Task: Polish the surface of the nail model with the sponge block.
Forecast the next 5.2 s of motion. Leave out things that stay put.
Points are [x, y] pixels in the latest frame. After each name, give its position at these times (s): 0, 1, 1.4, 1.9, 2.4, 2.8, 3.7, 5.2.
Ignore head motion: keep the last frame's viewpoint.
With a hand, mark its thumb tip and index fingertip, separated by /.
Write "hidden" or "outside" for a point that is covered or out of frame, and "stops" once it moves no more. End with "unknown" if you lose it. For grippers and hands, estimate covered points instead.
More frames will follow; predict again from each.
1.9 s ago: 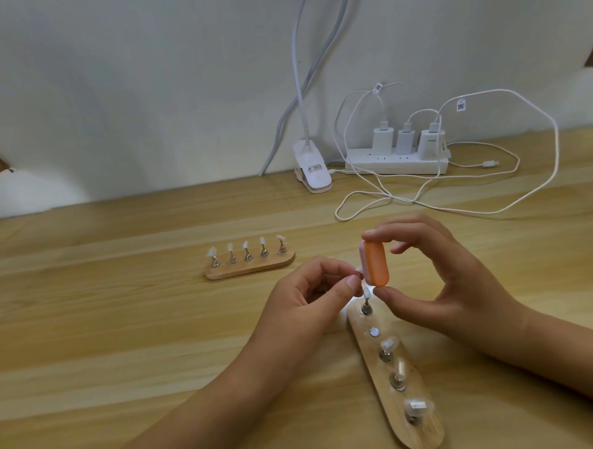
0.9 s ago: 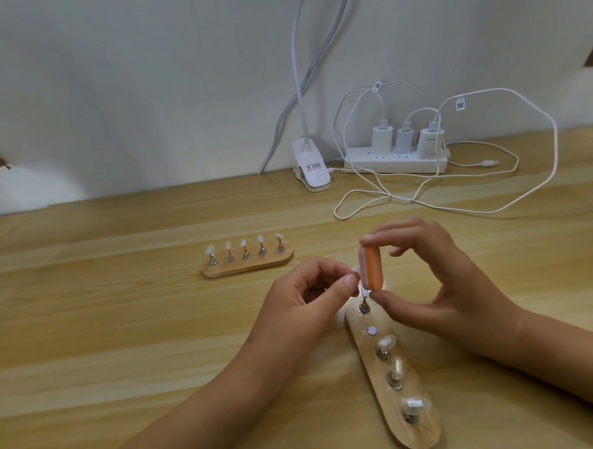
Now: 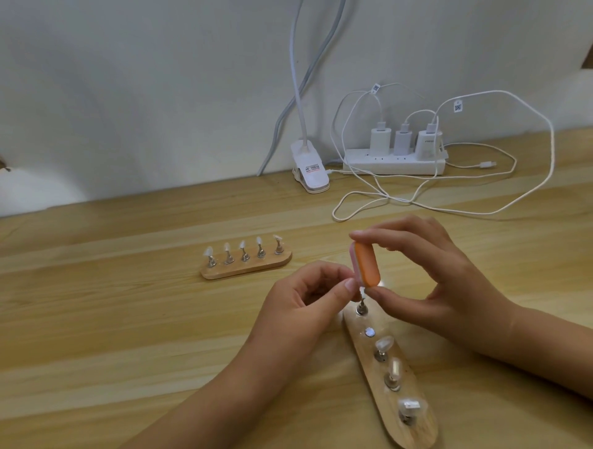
orange and pink sponge buffer block: [365, 264] [365, 266] [364, 270] [366, 265] [364, 272] [370, 269] [377, 260] [394, 282]
clear nail model on a metal peg: [355, 280] [355, 278] [351, 273] [361, 287] [358, 289] [365, 292] [363, 282] [350, 264]
left hand: [362, 280]/[364, 285] [357, 280]/[360, 283] [349, 280]/[355, 280] [359, 291]/[365, 290] [360, 291]/[366, 292] [364, 296]/[369, 293] [361, 288]/[366, 289] [343, 275]/[358, 272]
right hand: [368, 284]/[353, 232] [368, 286]/[354, 235] [368, 288]/[353, 239] [370, 288]/[354, 236] [367, 292]/[352, 240] [371, 289]/[357, 238] [374, 285]/[368, 233] [376, 296]/[357, 248]

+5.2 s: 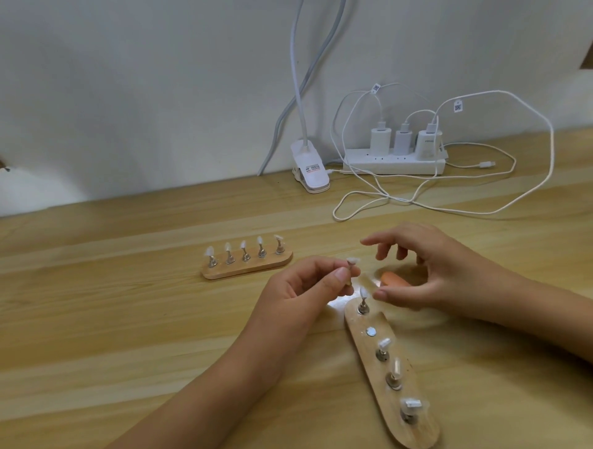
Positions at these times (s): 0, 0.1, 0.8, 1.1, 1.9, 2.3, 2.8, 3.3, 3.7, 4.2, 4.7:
orange and pink sponge buffer block: [394, 280] [394, 280] [370, 249] [377, 257] [367, 275] [374, 274] [386, 256] [371, 275] [375, 269] [374, 262] [370, 273]
clear nail model on a metal peg: [351, 264] [350, 264] [352, 268] [358, 273] [358, 286] [362, 284] [364, 279] [357, 283] [360, 280] [362, 280] [362, 288]
left hand: [345, 275]/[359, 272] [344, 274]/[359, 274] [359, 277]/[357, 280] [361, 284]/[365, 282] [364, 286]/[366, 288] [365, 290]/[369, 291] [360, 291]/[367, 291] [362, 288]/[360, 292] [362, 289]/[365, 294] [366, 290]/[365, 294] [368, 292]/[365, 298]
right hand: [377, 296]/[358, 248] [392, 305]/[361, 254] [374, 276]/[357, 224] [377, 282]/[355, 248] [373, 296]/[367, 242] [374, 296]/[375, 244] [383, 282]/[382, 215] [372, 300]/[360, 244] [376, 293]/[365, 236] [370, 287]/[360, 234] [368, 301]/[355, 245]

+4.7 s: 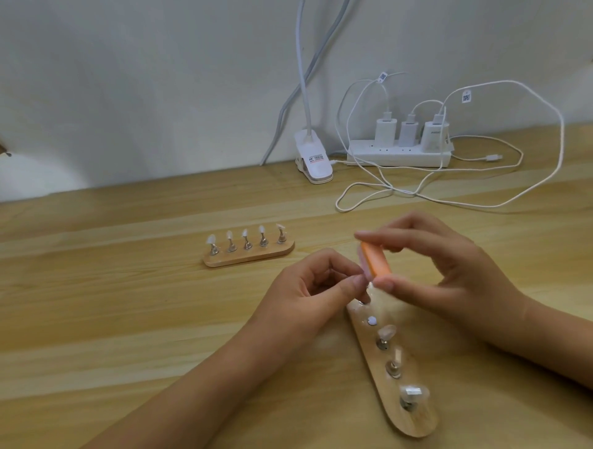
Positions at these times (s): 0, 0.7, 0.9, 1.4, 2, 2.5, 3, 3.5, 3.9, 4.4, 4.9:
orange and pink sponge buffer block: [373, 261] [376, 258] [371, 281] [382, 250] [374, 280] [379, 262] [375, 277] [382, 272] [378, 261] [384, 272] [384, 267]
clear nail model on a metal peg: [364, 277] [365, 274] [365, 272] [364, 266] [364, 272] [364, 277] [360, 276] [361, 263] [370, 274] stops
left hand: [370, 280]/[367, 286] [367, 280]/[372, 284] [369, 283]/[372, 289] [369, 275]/[370, 282] [369, 275]/[373, 279] [362, 285]/[363, 295] [358, 285]/[359, 294] [361, 269]/[365, 270] [369, 279]/[372, 281] [371, 278]/[372, 280] [366, 278]/[371, 280]
right hand: [370, 290]/[358, 234] [373, 287]/[362, 232] [371, 301]/[353, 245] [379, 274]/[373, 225] [369, 300]/[362, 248] [375, 286]/[369, 242] [372, 301]/[365, 253] [379, 286]/[363, 248] [381, 274]/[365, 248] [380, 284]/[370, 251] [384, 281]/[370, 247]

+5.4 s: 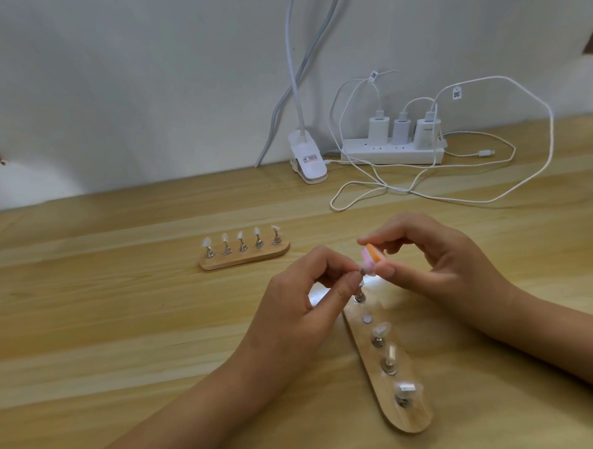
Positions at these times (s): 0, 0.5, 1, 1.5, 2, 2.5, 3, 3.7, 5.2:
orange and pink sponge buffer block: [373, 257] [366, 259] [369, 260] [374, 267] [374, 266] [378, 267] [384, 262] [385, 260] [374, 264]
left hand: [360, 276]/[364, 279] [354, 274]/[360, 276] [356, 271]/[357, 268] [359, 275]/[353, 278] [358, 274]/[353, 276] [363, 278]/[359, 280] [362, 276]/[358, 279] stops
right hand: [373, 268]/[362, 242] [366, 256]/[357, 250] [374, 271]/[366, 250] [383, 260]/[370, 262] [379, 259]/[369, 260] [381, 253]/[372, 264] [388, 247]/[374, 263] [393, 241]/[374, 257] [373, 251]/[364, 259]

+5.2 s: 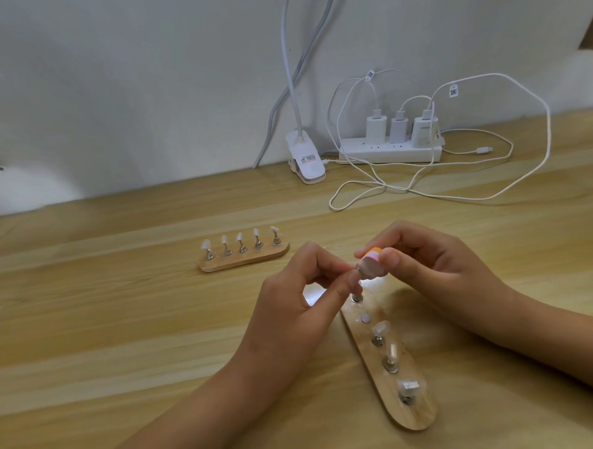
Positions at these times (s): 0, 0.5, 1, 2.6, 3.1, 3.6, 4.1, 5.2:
orange and pink sponge buffer block: [373, 263] [377, 261] [380, 262] [370, 259] [372, 258] [363, 252] [383, 262] [379, 265]
clear nail model on a metal peg: [361, 267] [363, 268] [361, 264] [354, 259] [355, 260] [349, 256] [362, 263] [362, 267]
left hand: [360, 276]/[354, 278] [360, 274]/[354, 277] [356, 273]/[349, 275] [351, 269]/[344, 271] [349, 271]/[343, 273] [345, 266]/[339, 268] [351, 270]/[348, 275] [360, 277]/[356, 275]
right hand: [372, 250]/[363, 258] [379, 250]/[366, 252] [381, 250]/[368, 255] [373, 265]/[367, 254] [371, 259]/[367, 258] [369, 260]/[362, 252] [378, 268]/[364, 267] [384, 260]/[364, 245]

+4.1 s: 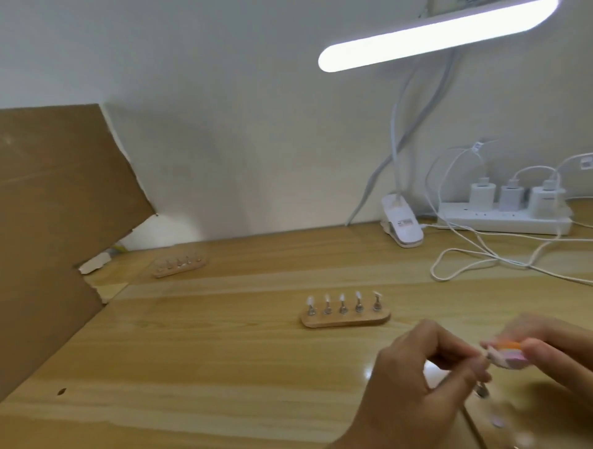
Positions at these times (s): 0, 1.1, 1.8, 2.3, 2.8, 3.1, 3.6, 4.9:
orange and pink sponge buffer block: [511, 355] [521, 364] [507, 355] [505, 358] [502, 342] [517, 336] [506, 357] [514, 359]
left hand: [478, 360]/[475, 366] [492, 371]/[488, 368] [493, 373]/[484, 369] [485, 372]/[485, 367] [491, 366]/[484, 359] [494, 376]/[485, 357] [493, 376]/[488, 376] [494, 372]/[485, 370]
right hand: [504, 360]/[487, 356] [533, 362]/[496, 336] [512, 364]/[492, 331] [505, 371]/[493, 336] [491, 347]/[487, 328] [547, 336]/[513, 328] [521, 351]/[501, 349] [517, 362]/[505, 349]

